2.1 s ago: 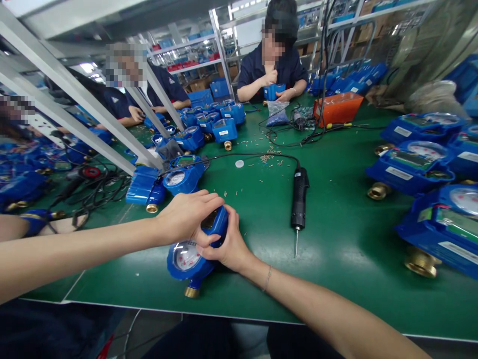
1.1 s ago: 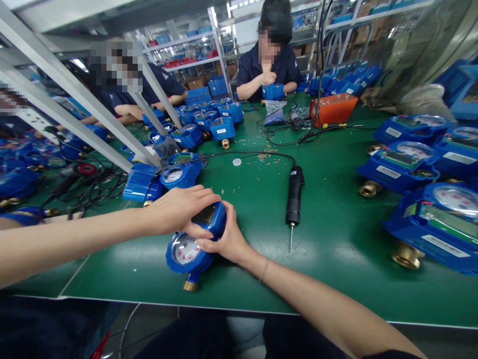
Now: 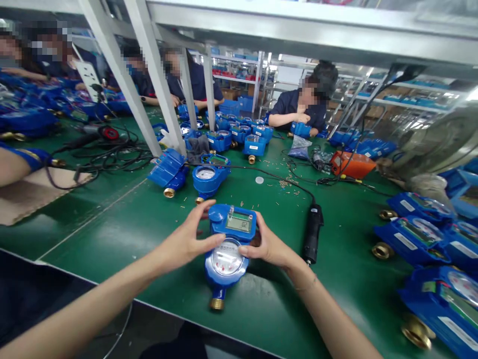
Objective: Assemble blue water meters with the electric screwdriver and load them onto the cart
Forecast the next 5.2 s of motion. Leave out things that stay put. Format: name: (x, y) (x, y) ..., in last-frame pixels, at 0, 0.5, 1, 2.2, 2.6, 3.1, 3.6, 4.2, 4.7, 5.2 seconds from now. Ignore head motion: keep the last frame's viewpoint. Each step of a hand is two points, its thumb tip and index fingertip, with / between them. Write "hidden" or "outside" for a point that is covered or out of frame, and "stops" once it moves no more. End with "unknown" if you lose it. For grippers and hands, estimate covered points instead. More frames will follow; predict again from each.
blue water meter with brass fittings: (228, 247) (221, 248) (216, 248) (222, 246) (220, 236) (225, 231) (238, 238) (239, 235) (231, 235) (232, 232)
left hand: (225, 233)/(217, 201) (219, 240)/(206, 217) (213, 239)/(206, 218) (217, 238)/(211, 218) (214, 225)/(220, 206) (226, 219)/(236, 196) (249, 256)/(265, 216) (244, 253)/(258, 227) unknown
right hand: (240, 249)/(243, 215) (213, 232)/(212, 205) (212, 231)/(210, 205) (214, 233)/(217, 208) (237, 228)/(239, 195) (239, 260)/(248, 201) (236, 269)/(252, 216) (234, 262)/(250, 222) (228, 265)/(247, 221) (224, 261)/(246, 220)

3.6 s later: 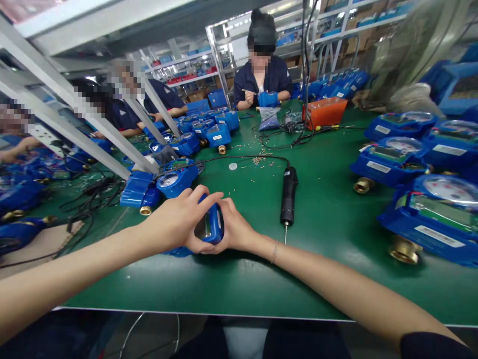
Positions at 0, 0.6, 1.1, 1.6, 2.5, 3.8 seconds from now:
blue water meter with brass fittings: (194, 227) (195, 224) (190, 226) (189, 223) (188, 225) (191, 238)
left hand: (211, 239)/(219, 197) (205, 238)/(215, 210) unknown
right hand: (201, 254)/(209, 201) (198, 249)/(211, 208) (194, 254)/(208, 208) (191, 252)/(208, 208) (193, 252)/(208, 207) (202, 215)/(209, 212)

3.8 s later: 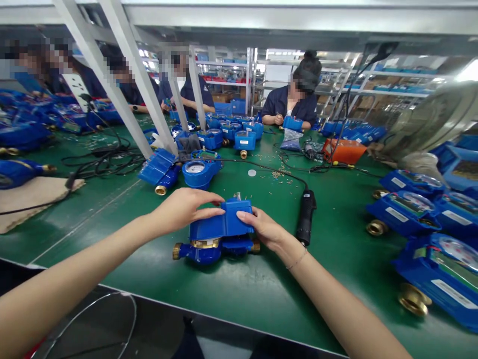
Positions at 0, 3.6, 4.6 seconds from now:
blue water meter with brass fittings: (218, 232) (286, 223) (251, 235)
yellow and black hand screwdriver: (348, 167) (412, 149) hidden
left hand: (224, 211)/(225, 203) (404, 157)/(397, 151) unknown
right hand: (237, 212)/(234, 211) (287, 245)/(285, 211) (264, 245)/(274, 211)

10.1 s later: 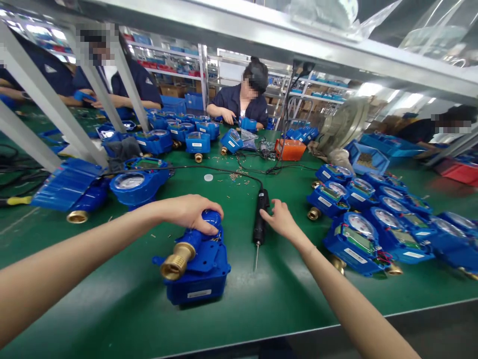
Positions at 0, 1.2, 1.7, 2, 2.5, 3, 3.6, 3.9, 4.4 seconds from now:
blue water meter with brass fittings: (197, 261) hidden hidden (192, 225) (196, 270) (198, 276) (199, 276) (197, 278) (199, 282)
black corded electric screwdriver: (261, 216) hidden hidden hidden (252, 147) (228, 179) (237, 182) stops

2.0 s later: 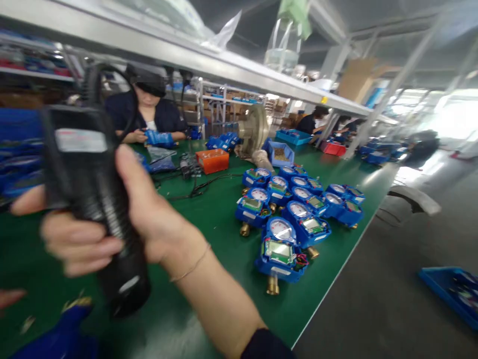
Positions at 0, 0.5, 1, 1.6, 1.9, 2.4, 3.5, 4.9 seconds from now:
blue water meter with brass fittings: (63, 337) outside outside outside outside outside outside outside

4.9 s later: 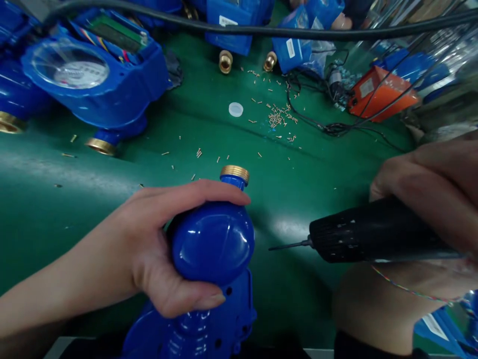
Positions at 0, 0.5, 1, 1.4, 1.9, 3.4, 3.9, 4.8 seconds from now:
blue water meter with brass fittings: (202, 279) (210, 283) (198, 274) (199, 275) (200, 272) (194, 231) (126, 287) (130, 292)
black corded electric screwdriver: hidden hidden hidden hidden hidden (291, 165) (287, 214) (287, 214)
left hand: (230, 297)/(243, 200) (223, 284)/(235, 199) (235, 234)/(239, 188) (234, 231)/(240, 189) (235, 228)/(241, 189) (157, 184)/(161, 150) (96, 226)/(111, 186) (150, 304)/(183, 234)

